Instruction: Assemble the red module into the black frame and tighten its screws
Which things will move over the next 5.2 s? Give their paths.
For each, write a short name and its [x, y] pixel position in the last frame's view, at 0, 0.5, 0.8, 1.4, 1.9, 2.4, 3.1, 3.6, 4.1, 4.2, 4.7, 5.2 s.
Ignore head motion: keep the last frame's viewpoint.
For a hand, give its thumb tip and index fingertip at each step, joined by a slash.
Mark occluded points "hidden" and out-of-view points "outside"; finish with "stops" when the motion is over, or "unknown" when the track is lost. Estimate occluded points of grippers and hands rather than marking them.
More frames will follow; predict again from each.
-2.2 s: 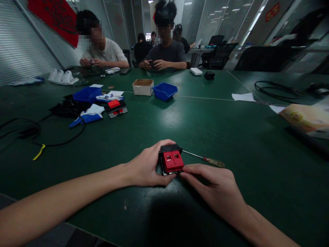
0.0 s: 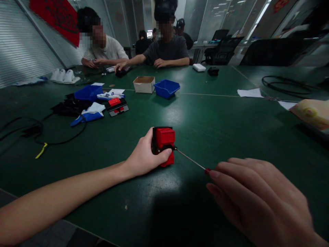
red module with black frame: [164, 145] [164, 145] [164, 145] [165, 144] [166, 145] [166, 144] [165, 144] [165, 145] [151, 105] [150, 104] [143, 99] [141, 101]
screwdriver: [207, 171] [209, 170] [206, 173] [192, 178] [194, 180] [189, 184] [186, 180] [193, 184] [188, 169] [188, 169] [188, 167] [188, 165]
black rectangular frame: [116, 106] [116, 106] [116, 106] [116, 106] [116, 106] [116, 106] [116, 106] [116, 106] [116, 106] [116, 106] [117, 101] [117, 97]
left hand: [173, 150]/[166, 138] [172, 149]/[166, 138] [172, 149]/[166, 137] [173, 152]/[168, 137] [173, 154]/[168, 137] [174, 153]/[168, 137] [173, 153]/[169, 136] [174, 156]/[169, 137] [150, 114]/[150, 96] [149, 112]/[148, 95] [144, 103]/[139, 86] [119, 98]/[112, 95]
right hand: [212, 187]/[199, 182] [221, 187]/[209, 177] [224, 193]/[205, 179] [210, 202]/[191, 189] [205, 204]/[190, 193] [205, 205]/[187, 196] [217, 211]/[191, 194] [217, 201]/[202, 190] [204, 180]/[196, 176] [203, 179]/[196, 175] [206, 175]/[197, 173] [204, 174]/[195, 171]

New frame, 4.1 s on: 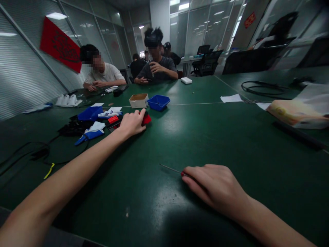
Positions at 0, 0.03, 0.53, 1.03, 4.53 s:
red module with black frame: [146, 119] [145, 118] [139, 114] stops
screwdriver: [181, 174] [182, 173] [183, 171] [182, 170] [204, 161]
black rectangular frame: [114, 124] [114, 124] [115, 120] [116, 117] [167, 160]
left hand: [146, 127]/[144, 112] [145, 125]/[143, 111] [140, 118]/[134, 104] [118, 117]/[112, 114] [117, 126]/[114, 119]

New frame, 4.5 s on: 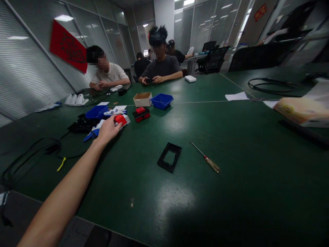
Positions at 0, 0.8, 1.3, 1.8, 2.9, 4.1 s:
black rectangular frame: [170, 157] [170, 157] [174, 158] [174, 139] [170, 165] [170, 162]
red and white module: [122, 121] [149, 136] [155, 146] [165, 154] [167, 158] [158, 156]
left hand: [122, 123]/[119, 117] [150, 142]/[150, 131] [160, 164]/[164, 137] [173, 179]/[162, 133] [169, 181]/[172, 148] [164, 175]/[169, 147]

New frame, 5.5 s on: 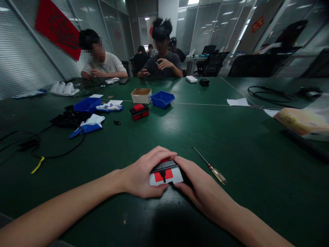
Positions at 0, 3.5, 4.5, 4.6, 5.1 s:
black rectangular frame: [164, 166] [149, 140] [154, 143] stops
red and white module: [166, 175] [157, 144] [163, 147] stops
small black bracket: [117, 123] [117, 123] [174, 160] [172, 162] [170, 163]
left hand: [165, 188]/[178, 156] [162, 146]/[157, 136] [170, 170]/[163, 135] [169, 166]/[163, 135] [170, 170]/[166, 137]
right hand: [178, 181]/[173, 159] [196, 164]/[194, 144] [182, 162]/[178, 162] [178, 163]/[174, 162] [178, 165]/[173, 162]

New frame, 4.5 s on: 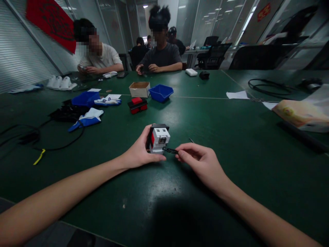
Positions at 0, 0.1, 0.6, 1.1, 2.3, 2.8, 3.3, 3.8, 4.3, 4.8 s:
small black bracket: [171, 151] [169, 153] [166, 153] [165, 153] [165, 147] [165, 146] [165, 146] [166, 148] stops
left hand: [166, 160]/[160, 127] [165, 156]/[160, 128] [166, 159]/[163, 129] [166, 155]/[163, 129] [169, 149]/[163, 130] [170, 147]/[163, 131] [171, 147]/[163, 132] [170, 150]/[164, 133] [170, 152]/[163, 134] [171, 154]/[165, 134]
right hand: [177, 152]/[174, 152] [174, 153]/[170, 153] [174, 155]/[169, 153] [172, 157]/[164, 154] [174, 151]/[167, 147] [172, 149]/[170, 148] [173, 149]/[169, 146] [173, 151]/[168, 149] [172, 153]/[168, 152] [172, 153]/[168, 153]

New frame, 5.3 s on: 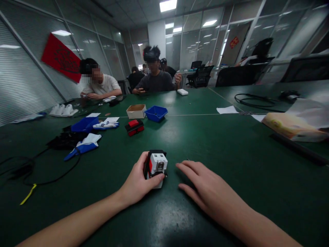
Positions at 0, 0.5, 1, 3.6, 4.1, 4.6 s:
screwdriver: [198, 177] [187, 173] [182, 180] [191, 201] [177, 199] [183, 196]
red and white module: [158, 167] [153, 164] [152, 162] [154, 162] [157, 162] [157, 163]
small black bracket: [160, 174] [155, 168] [155, 167] [157, 168] [159, 170] [161, 170]
left hand: [166, 175]/[158, 158] [161, 166]/[154, 155] [160, 164]/[153, 155] [162, 167]/[154, 155] [164, 170]/[156, 155] [164, 169]/[155, 153]
right hand: [184, 183]/[177, 167] [198, 180]/[186, 177] [202, 208]/[186, 198] [206, 209]/[190, 209] [197, 211]/[179, 206] [192, 214]/[189, 204]

